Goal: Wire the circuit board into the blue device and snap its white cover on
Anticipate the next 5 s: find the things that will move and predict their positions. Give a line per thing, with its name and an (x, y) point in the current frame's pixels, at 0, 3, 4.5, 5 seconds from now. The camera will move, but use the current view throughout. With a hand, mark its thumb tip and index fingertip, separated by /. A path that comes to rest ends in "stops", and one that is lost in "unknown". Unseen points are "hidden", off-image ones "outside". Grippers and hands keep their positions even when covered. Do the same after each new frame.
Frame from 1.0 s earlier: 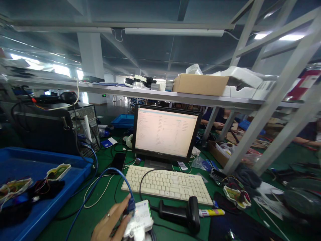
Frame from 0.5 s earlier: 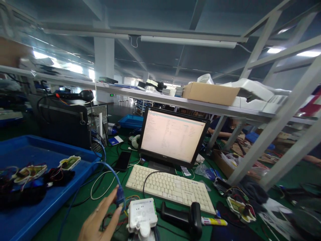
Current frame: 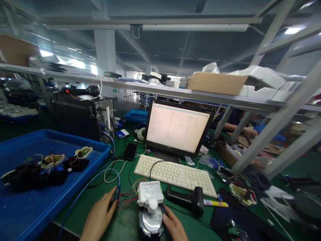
blue water meter: hidden (144, 236) (136, 230) (140, 217)
green and black clamp pliers: (238, 232) outside outside outside
left hand: (114, 201)/(115, 189) outside/(136, 208) (122, 220)/(133, 219) (120, 205)/(124, 202)

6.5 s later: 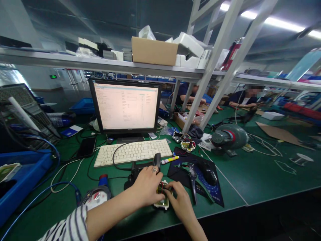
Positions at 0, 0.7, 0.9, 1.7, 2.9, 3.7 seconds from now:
white cover with circuit board: (162, 196) (170, 200) (169, 203) (165, 199) (159, 198) (157, 199)
black plastic housing: (133, 179) (133, 179) (133, 179) hidden hidden (144, 179)
left hand: (162, 193)/(161, 179) (160, 203)/(161, 200) (157, 189)/(158, 191) (157, 186)/(158, 190) (153, 184)/(153, 187) (143, 180)/(153, 170)
right hand: (167, 189)/(167, 191) (173, 186)/(170, 186) (172, 187)/(168, 188) (168, 191)/(167, 186) (156, 190)/(157, 184) (153, 186)/(153, 179)

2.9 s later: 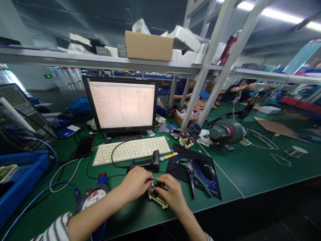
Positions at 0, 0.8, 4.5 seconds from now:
blue water meter: (94, 200) (94, 200) (124, 199)
white cover with circuit board: (187, 142) (187, 142) (181, 137)
left hand: (151, 181)/(152, 184) (141, 178)/(151, 167) (131, 206)/(115, 190)
right hand: (155, 186)/(155, 180) (151, 183)/(152, 176) (190, 109)/(213, 94)

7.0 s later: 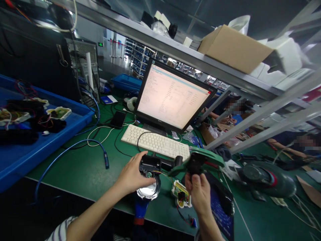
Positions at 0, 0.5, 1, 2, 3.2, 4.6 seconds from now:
green and black clamp pliers: hidden (189, 147) (192, 151) (217, 195) stops
white cover with circuit board: (182, 194) (182, 194) (182, 194) (182, 194) (187, 205) (164, 192)
left hand: (152, 178)/(147, 152) (152, 180)/(147, 154) (151, 178)/(146, 153) (151, 176)/(147, 153) (187, 164)/(185, 166) (147, 165)/(146, 167)

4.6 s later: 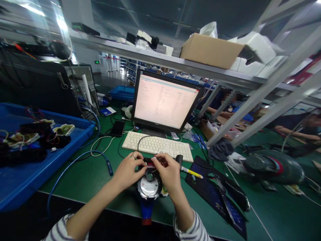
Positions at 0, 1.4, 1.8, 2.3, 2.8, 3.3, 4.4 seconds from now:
white cover with circuit board: (165, 190) (180, 171) (154, 161) (150, 163) (149, 166) stops
black plastic housing: (152, 167) (149, 169) (147, 173) hidden hidden hidden hidden
left hand: (146, 167)/(146, 169) (144, 163)/(148, 166) (140, 167)/(137, 148) (147, 172)/(142, 153) (145, 172)/(141, 158) (146, 171)/(133, 153) (145, 170)/(135, 155)
right hand: (152, 159)/(154, 159) (193, 166)/(185, 167) (161, 151)/(159, 159) (156, 156)/(154, 153) (150, 178)/(153, 162) (151, 175)/(151, 165) (150, 177)/(151, 165)

